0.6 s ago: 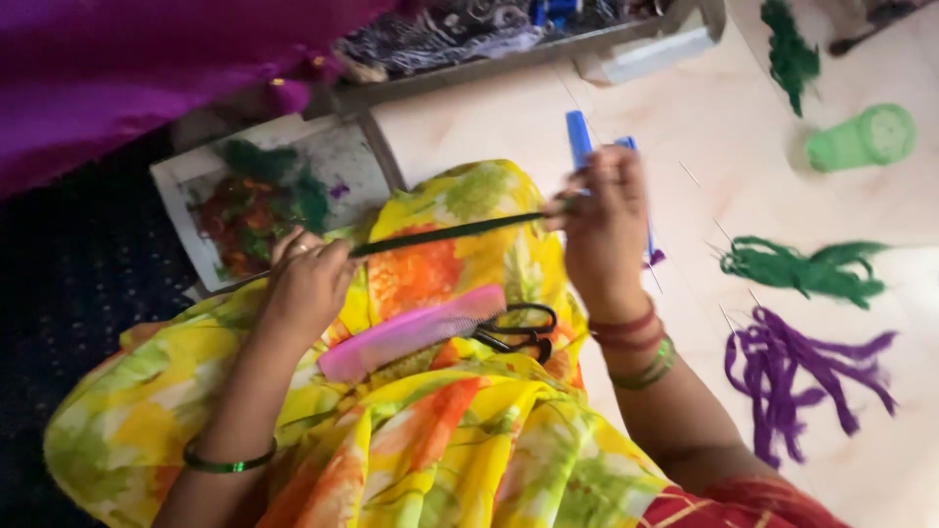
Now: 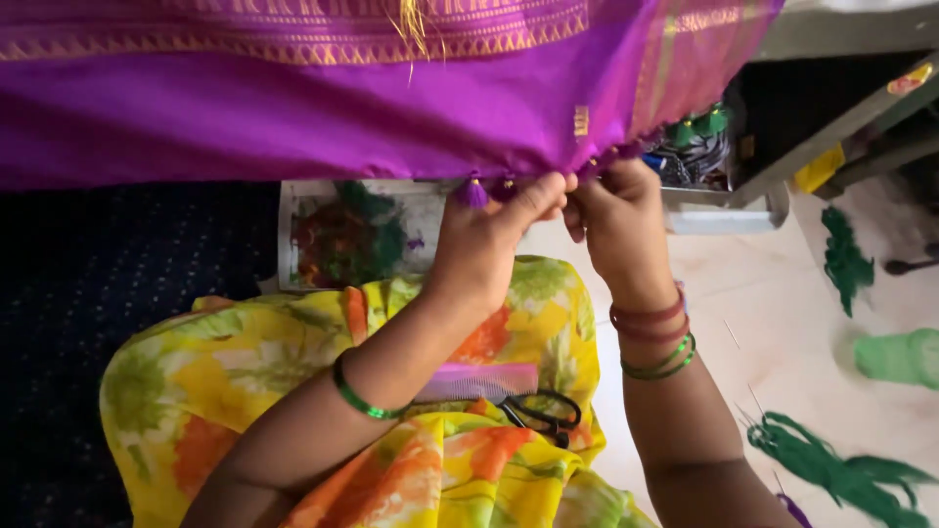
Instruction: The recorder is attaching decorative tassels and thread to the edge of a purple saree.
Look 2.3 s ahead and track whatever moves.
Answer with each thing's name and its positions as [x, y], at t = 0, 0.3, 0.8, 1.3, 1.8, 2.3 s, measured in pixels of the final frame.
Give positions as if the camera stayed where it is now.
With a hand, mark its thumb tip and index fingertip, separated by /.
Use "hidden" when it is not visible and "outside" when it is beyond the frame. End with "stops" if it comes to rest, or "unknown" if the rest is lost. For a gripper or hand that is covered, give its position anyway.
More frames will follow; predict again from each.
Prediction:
purple saree with gold border: [425, 88] [412, 106] [418, 111] [409, 113] [403, 109] [400, 108]
left hand: [548, 181]/[551, 172] [554, 203]/[548, 195] [564, 214]/[564, 212] [556, 216]/[558, 214] [543, 200]/[540, 209] [545, 198]/[555, 206]
right hand: [577, 176]/[571, 181] [581, 192]/[574, 198] [592, 198]/[584, 203] [590, 202]/[580, 205] [576, 210]/[566, 210] [573, 211]/[564, 206]

